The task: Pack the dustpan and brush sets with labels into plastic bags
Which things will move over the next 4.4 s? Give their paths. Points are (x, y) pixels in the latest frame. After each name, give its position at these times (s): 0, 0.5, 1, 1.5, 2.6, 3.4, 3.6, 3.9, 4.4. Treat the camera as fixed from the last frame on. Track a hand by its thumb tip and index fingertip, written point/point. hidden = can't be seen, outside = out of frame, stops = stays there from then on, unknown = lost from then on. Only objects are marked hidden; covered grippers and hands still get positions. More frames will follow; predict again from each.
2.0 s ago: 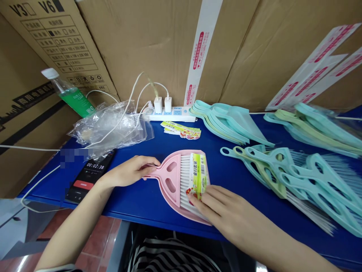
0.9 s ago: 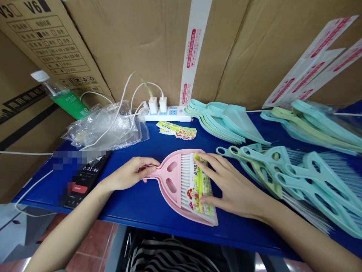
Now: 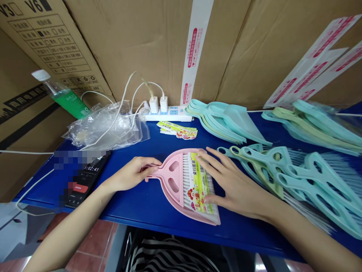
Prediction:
pink dustpan and brush set: (186, 183) (187, 182) (186, 182) (183, 182) (188, 174) (198, 164) (199, 164) (204, 161) (205, 161)
yellow-green paper label: (200, 183) (201, 182) (200, 183) (198, 182) (206, 170) (214, 159) (216, 159) (222, 157) (223, 158)
clear plastic bag: (116, 127) (116, 127) (116, 127) (116, 127) (116, 127) (114, 132) (121, 137) (137, 153) (140, 166)
left hand: (160, 170)/(163, 172) (159, 168)/(163, 171) (159, 168)/(164, 171) (155, 167)/(161, 170) (144, 148)/(150, 145) (133, 150)/(142, 148) (145, 161)/(153, 164) (154, 180)/(166, 183) (153, 160)/(143, 164)
right hand: (199, 198)/(191, 156) (197, 198)/(191, 158) (197, 197)/(192, 159) (203, 188)/(198, 152) (205, 168)/(205, 141) (214, 159)/(217, 134) (215, 157)/(219, 135) (220, 154)/(225, 132) (219, 155)/(222, 131)

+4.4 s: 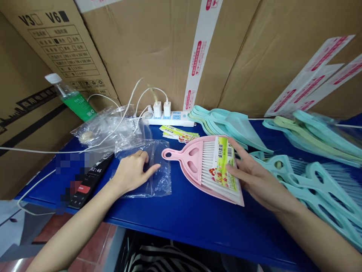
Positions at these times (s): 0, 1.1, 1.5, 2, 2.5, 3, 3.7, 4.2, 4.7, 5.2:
pink dustpan and brush set: (206, 166) (197, 171) (196, 174) (194, 172) (194, 172) (191, 174) (185, 172) (177, 170) stops
yellow-green paper label: (225, 164) (214, 169) (213, 172) (211, 170) (210, 171) (206, 175) (196, 172) (190, 170) stops
clear plastic bag: (143, 168) (147, 160) (158, 167) (160, 166) (164, 170) (164, 170) (165, 171) (169, 171) stops
left hand: (155, 163)/(146, 166) (139, 150)/(136, 142) (145, 155)/(147, 148) (145, 153)/(147, 156) (152, 159)/(151, 159) (152, 160)/(147, 163) (147, 158)/(142, 166) (143, 158)/(143, 160) (143, 157)/(144, 160) (145, 156)/(149, 158)
right hand: (221, 161)/(224, 137) (215, 166)/(218, 142) (213, 168)/(213, 144) (212, 167)/(215, 143) (212, 169)/(212, 146) (208, 170)/(211, 144) (209, 169)/(213, 148) (207, 176)/(199, 157) (201, 183)/(187, 170) (199, 190)/(190, 168)

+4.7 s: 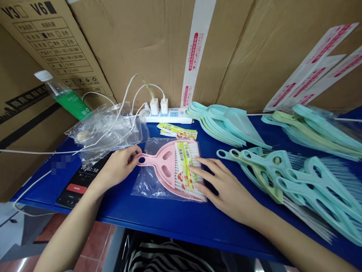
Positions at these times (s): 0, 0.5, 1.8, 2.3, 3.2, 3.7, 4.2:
pink dustpan and brush set: (176, 168) (175, 167) (162, 168) (162, 169) (162, 171) stops
yellow-green paper label: (187, 166) (187, 166) (171, 167) (171, 168) (164, 173) (169, 173) (169, 174)
clear plastic bag: (168, 169) (168, 169) (169, 171) (168, 171) (166, 173) (167, 176) (166, 177)
left hand: (140, 156)/(141, 159) (141, 155)/(146, 157) (123, 157)/(139, 152) (123, 157)/(139, 153) (123, 158)/(138, 154) (123, 158)/(139, 154) (120, 158)/(137, 154)
right hand: (198, 181)/(185, 168) (197, 188)/(188, 166) (193, 188)/(184, 168) (192, 185)/(181, 168) (188, 194)/(174, 181) (184, 201)/(170, 181) (191, 193)/(181, 169)

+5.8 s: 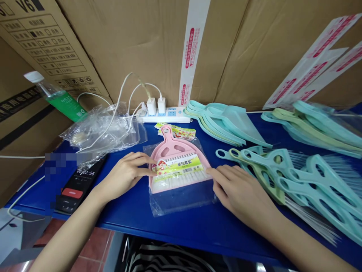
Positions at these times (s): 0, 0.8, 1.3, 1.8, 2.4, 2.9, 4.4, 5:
clear plastic bag: (180, 177) (179, 170) (179, 171) (180, 170) (181, 169) (180, 169) (179, 161) (181, 166)
left hand: (145, 169)/(158, 176) (155, 180)/(161, 185) (152, 181)/(156, 188) (157, 181)/(157, 184) (156, 178)/(155, 184) (145, 179)/(154, 185) (157, 176)/(156, 181) (158, 177)/(157, 184)
right hand: (217, 175)/(206, 177) (209, 178)/(207, 185) (210, 178)/(207, 187) (212, 181)/(205, 188) (215, 180)/(207, 188) (221, 189)/(207, 187) (205, 177)/(201, 185) (207, 180)/(206, 190)

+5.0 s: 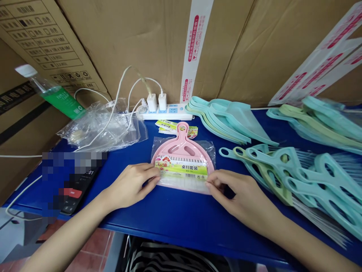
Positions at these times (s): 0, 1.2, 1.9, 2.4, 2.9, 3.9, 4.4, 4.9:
left hand: (159, 177)/(158, 184) (153, 171)/(154, 168) (148, 171)/(156, 173) (168, 177)/(176, 174) (157, 174)/(171, 175) (143, 168)/(155, 172) (151, 169)/(153, 173) (158, 168)/(154, 173)
right hand: (211, 180)/(210, 191) (212, 171)/(204, 169) (199, 174)/(184, 173) (195, 177)/(181, 175) (205, 176)/(192, 177) (217, 175)/(209, 181) (209, 169)/(211, 176) (205, 168)/(211, 177)

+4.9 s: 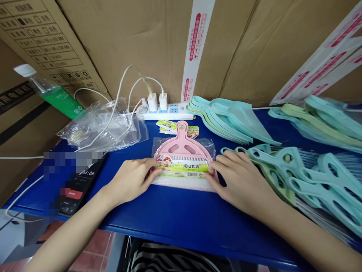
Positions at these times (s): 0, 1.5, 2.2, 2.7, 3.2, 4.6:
left hand: (159, 168)/(155, 174) (150, 168)/(152, 167) (171, 184)/(178, 185) (162, 178)/(169, 178) (151, 171)/(159, 175) (158, 171)/(160, 175)
right hand: (207, 169)/(213, 178) (214, 165)/(218, 171) (187, 192)/(184, 177) (192, 182)/(191, 178) (204, 175)/(203, 182) (212, 171)/(215, 174)

